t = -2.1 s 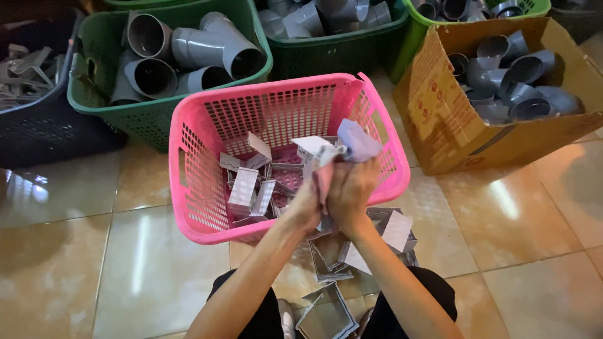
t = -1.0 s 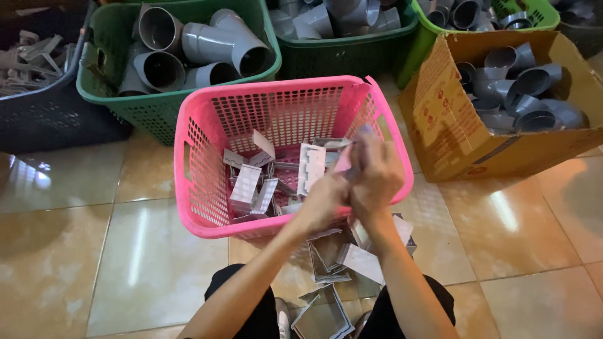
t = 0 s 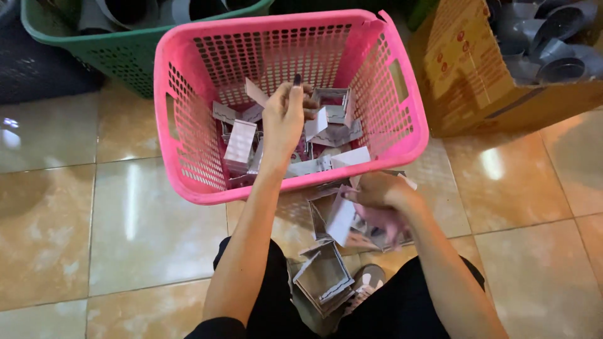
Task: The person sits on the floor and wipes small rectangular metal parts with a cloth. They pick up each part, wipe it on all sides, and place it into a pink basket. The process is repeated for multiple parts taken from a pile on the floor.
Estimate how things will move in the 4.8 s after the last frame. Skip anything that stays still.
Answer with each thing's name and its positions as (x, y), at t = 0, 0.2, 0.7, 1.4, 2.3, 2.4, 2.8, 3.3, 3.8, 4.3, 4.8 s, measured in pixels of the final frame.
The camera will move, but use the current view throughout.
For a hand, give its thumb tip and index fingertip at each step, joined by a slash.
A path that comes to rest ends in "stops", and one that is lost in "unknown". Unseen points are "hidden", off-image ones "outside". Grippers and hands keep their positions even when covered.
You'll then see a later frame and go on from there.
pink and lilac cloth: (382, 221) (387, 214) (374, 165) (356, 95) (307, 105) (329, 86) (305, 112) (292, 120) (287, 136) (347, 129) (313, 117)
grey U-shaped bracket: (347, 221) (355, 216) (339, 157) (313, 59) (279, 116) (285, 113) (272, 102) (257, 110) (282, 91) (314, 118) (302, 142)
left hand: (298, 88)/(313, 91) (302, 85)/(312, 86) (309, 84)/(309, 83) (293, 71)/(311, 94) (320, 80)/(329, 93) (332, 84)/(340, 99) (300, 101)/(311, 88) (249, 63)/(253, 66) (256, 74)/(284, 87) (334, 108)/(357, 114) (291, 91)/(324, 102)
right hand: (353, 193)/(365, 197) (347, 188)/(362, 190) (321, 97)/(325, 94) (366, 63)/(363, 63) (315, 141)/(334, 90) (335, 122)/(355, 74) (306, 162)/(310, 121) (291, 172)/(294, 122) (295, 186)/(285, 138) (354, 111)/(350, 92) (336, 146)/(322, 147)

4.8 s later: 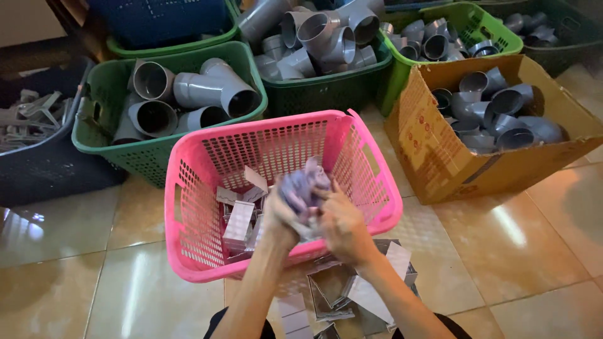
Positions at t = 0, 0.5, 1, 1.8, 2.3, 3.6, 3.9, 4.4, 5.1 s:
pink and lilac cloth: (301, 191) (309, 220) (314, 190) (313, 212) (368, 189) (348, 227) (331, 224) (329, 219) (330, 215)
grey U-shaped bracket: (297, 212) (296, 189) (289, 206) (294, 189) (318, 195) (325, 188) (300, 196) (302, 205) (326, 184)
left hand: (288, 173)/(315, 180) (279, 183)/(275, 174) (289, 197)/(288, 197) (290, 192)/(302, 185) (327, 215)/(338, 201) (321, 213)/(326, 194) (287, 195)/(286, 179) (318, 204)/(311, 188) (306, 194)/(317, 183)
right hand: (320, 212)/(311, 214) (310, 215)/(319, 184) (318, 196)/(330, 168) (309, 211)/(319, 179) (414, 174)/(397, 157) (361, 191)/(363, 170) (343, 194)/(339, 174) (337, 197)/(339, 167) (333, 201)/(330, 197)

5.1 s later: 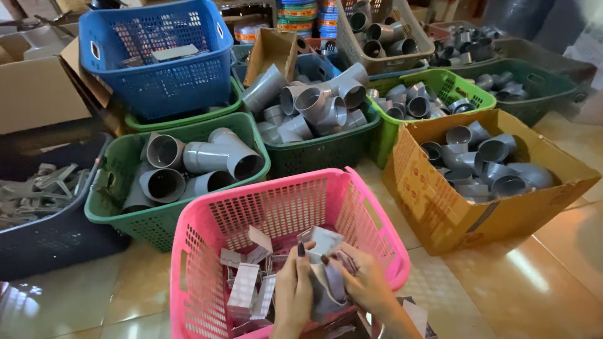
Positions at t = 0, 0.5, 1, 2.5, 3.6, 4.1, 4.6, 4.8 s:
pink and lilac cloth: (330, 281) outside outside (356, 283) (298, 284) (297, 324) (320, 289) outside
grey U-shaped bracket: (323, 247) (315, 261) (315, 261) hidden hidden hidden hidden hidden
wide grey ribbed bracket: hidden hidden outside (294, 243) (320, 335) (288, 332) outside (304, 316)
left hand: (304, 259)/(314, 247) (275, 246)/(286, 237) (286, 247)/(296, 245) (233, 236)/(283, 225) (285, 307)/(298, 291) (252, 325)/(240, 302) outside/(307, 297) outside/(287, 335)
right hand: (332, 264)/(328, 261) outside outside (344, 222)/(339, 224) (300, 245)/(307, 219) outside/(297, 321) (334, 313)/(325, 291) outside

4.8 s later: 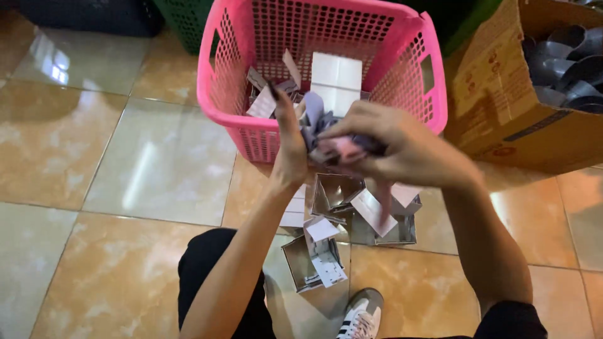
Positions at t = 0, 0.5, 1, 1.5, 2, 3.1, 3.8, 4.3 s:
pink and lilac cloth: (334, 139) (357, 87) (326, 121) (322, 116) (280, 130) (290, 124) (300, 95) (284, 114)
wide grey ribbed bracket: (334, 87) (330, 136) (298, 119) (278, 92) (285, 90) (272, 140) (315, 139) (265, 122)
left hand: (279, 109)/(307, 110) (289, 106)/(303, 81) (278, 86)/(299, 90) (296, 90)/(322, 82) (237, 79)/(277, 70) (274, 109)/(298, 97) (259, 98)/(310, 104) (222, 95)/(259, 76)
right hand: (342, 158)/(326, 133) (369, 103)/(381, 92) (334, 152)/(331, 104) (326, 141)/(323, 120) (295, 163)/(281, 115) (289, 174)/(283, 143) (317, 139)/(305, 81) (303, 165)/(274, 124)

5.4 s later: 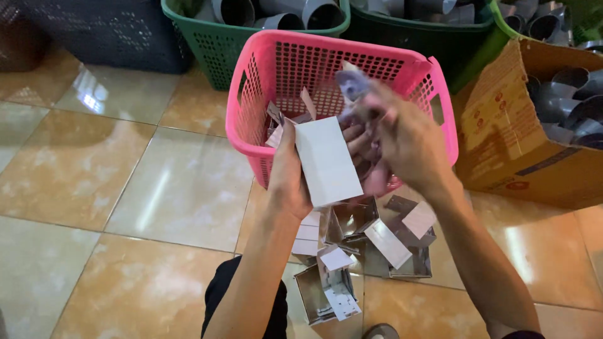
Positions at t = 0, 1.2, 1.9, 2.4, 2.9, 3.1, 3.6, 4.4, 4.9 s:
pink and lilac cloth: (363, 113) (313, 162) (320, 169) (371, 151) (336, 177) (329, 167) (369, 105) (385, 98) (345, 132)
wide grey ribbed bracket: (325, 160) (334, 98) (342, 111) (333, 130) (335, 119) (350, 118) (391, 118) (382, 123) (396, 124)
left hand: (291, 114)/(343, 120) (301, 122)/(301, 119) (295, 123)/(324, 116) (295, 138)/(322, 131) (285, 131)/(309, 145) (297, 133)/(338, 145) (340, 140)/(348, 148) (322, 132)/(351, 148) (364, 170)/(333, 132)
right hand: (376, 116)/(366, 100) (318, 205)/(298, 168) (323, 182)/(318, 171) (362, 124)/(380, 102) (316, 179)/(316, 170) (321, 167)/(323, 156) (377, 101)/(383, 90) (383, 96)/(464, 51) (354, 138)/(391, 101)

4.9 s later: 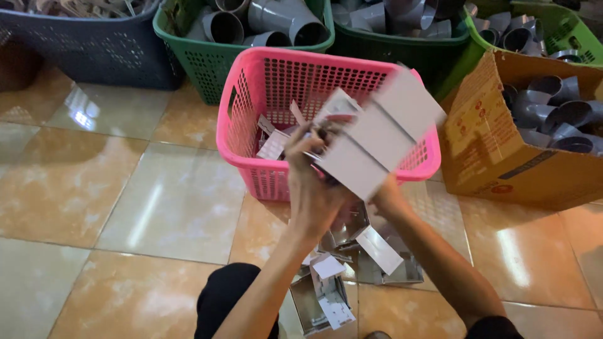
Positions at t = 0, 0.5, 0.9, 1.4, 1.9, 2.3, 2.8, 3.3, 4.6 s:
pink and lilac cloth: (332, 141) (312, 188) (353, 153) (346, 166) (392, 179) (419, 193) (377, 245) (374, 174) (343, 191)
wide grey ribbed bracket: (377, 132) (282, 86) (342, 108) (339, 107) (376, 143) (361, 192) (340, 222) (352, 232) (352, 232)
narrow grey U-shaped bracket: hidden hidden hidden hidden hidden hidden hidden (337, 195) (315, 123)
left hand: (351, 177)/(319, 141) (323, 133)/(276, 127) (352, 161)/(298, 124) (351, 166)/(305, 135) (344, 183)/(335, 154) (347, 210)/(320, 197) (333, 233)/(326, 206) (339, 172)/(334, 168) (307, 136)/(317, 125)
right hand: (340, 146)/(373, 110) (320, 180)/(300, 153) (342, 151)/(351, 146) (341, 158)/(343, 141) (387, 143)/(387, 112) (392, 167)/(393, 164) (355, 241)/(359, 215) (364, 151)/(366, 145) (343, 162)/(351, 169)

